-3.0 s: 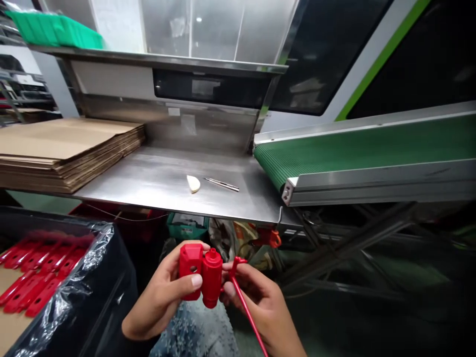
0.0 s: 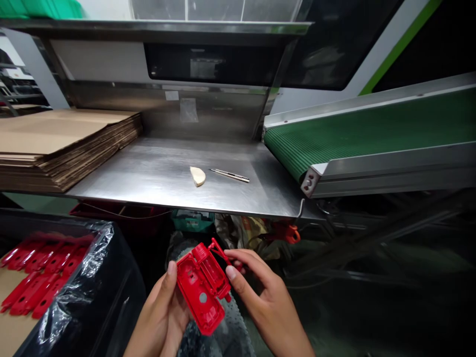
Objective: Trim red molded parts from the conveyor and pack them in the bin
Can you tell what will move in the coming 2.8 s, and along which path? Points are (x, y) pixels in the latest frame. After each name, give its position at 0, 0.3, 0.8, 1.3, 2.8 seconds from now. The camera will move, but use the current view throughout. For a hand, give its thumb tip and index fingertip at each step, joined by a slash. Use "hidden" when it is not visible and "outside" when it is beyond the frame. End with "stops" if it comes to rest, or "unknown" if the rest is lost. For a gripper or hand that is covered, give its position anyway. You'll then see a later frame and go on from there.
red molded plastic housing: (202, 288) (197, 287) (211, 260) (202, 264) (183, 280)
thin red plastic sprue: (223, 262) (223, 261) (204, 299) (201, 303) (214, 278)
left hand: (176, 259)/(197, 252) (162, 261)/(200, 262) (197, 267)/(196, 239) (194, 275)/(186, 256) (181, 254)/(187, 256)
right hand: (229, 268)/(224, 254) (224, 271)/(220, 255) (215, 279)/(204, 285) (221, 272)/(209, 261) (228, 276)/(221, 251)

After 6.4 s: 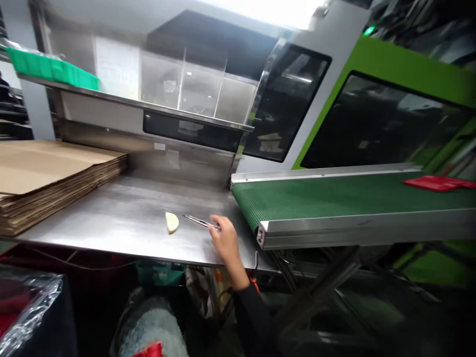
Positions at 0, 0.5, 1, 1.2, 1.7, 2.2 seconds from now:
slim metal trimming knife: (202, 222) (189, 217) (139, 343) (147, 343) outside (137, 348)
right hand: (210, 226)/(212, 221) (194, 220)/(196, 217) outside/(134, 349) (149, 356)/(144, 336) outside/(132, 330) outside/(133, 320)

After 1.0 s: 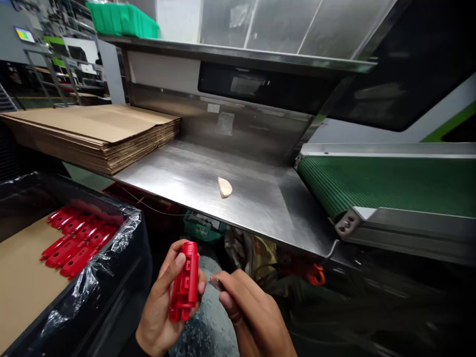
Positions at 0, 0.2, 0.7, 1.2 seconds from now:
red molded plastic housing: (184, 282) (183, 285) (190, 283) (179, 300)
slim metal trimming knife: (219, 284) (224, 285) (231, 302) (219, 284)
left hand: (184, 254)/(186, 245) (182, 259)/(176, 244) (161, 276)/(179, 254) (195, 349)/(190, 252)
right hand: (221, 299)/(207, 284) (220, 295)/(212, 277) (210, 295)/(204, 269) (211, 308)/(205, 262)

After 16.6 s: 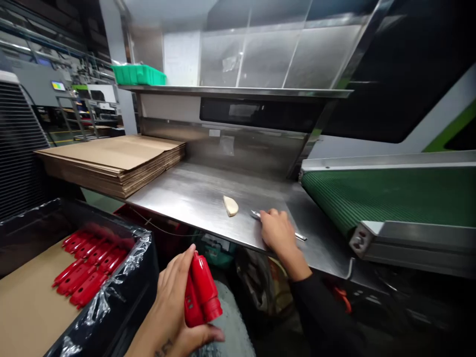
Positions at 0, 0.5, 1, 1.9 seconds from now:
red molded plastic housing: (201, 291) (206, 297) (202, 310) (202, 298)
left hand: (210, 323)/(192, 246) (207, 310)/(204, 254) (196, 307)/(188, 273) (179, 258)/(201, 263)
right hand: (262, 218)/(260, 217) (201, 327)/(203, 271) (216, 342)/(210, 286) (217, 294)/(205, 283)

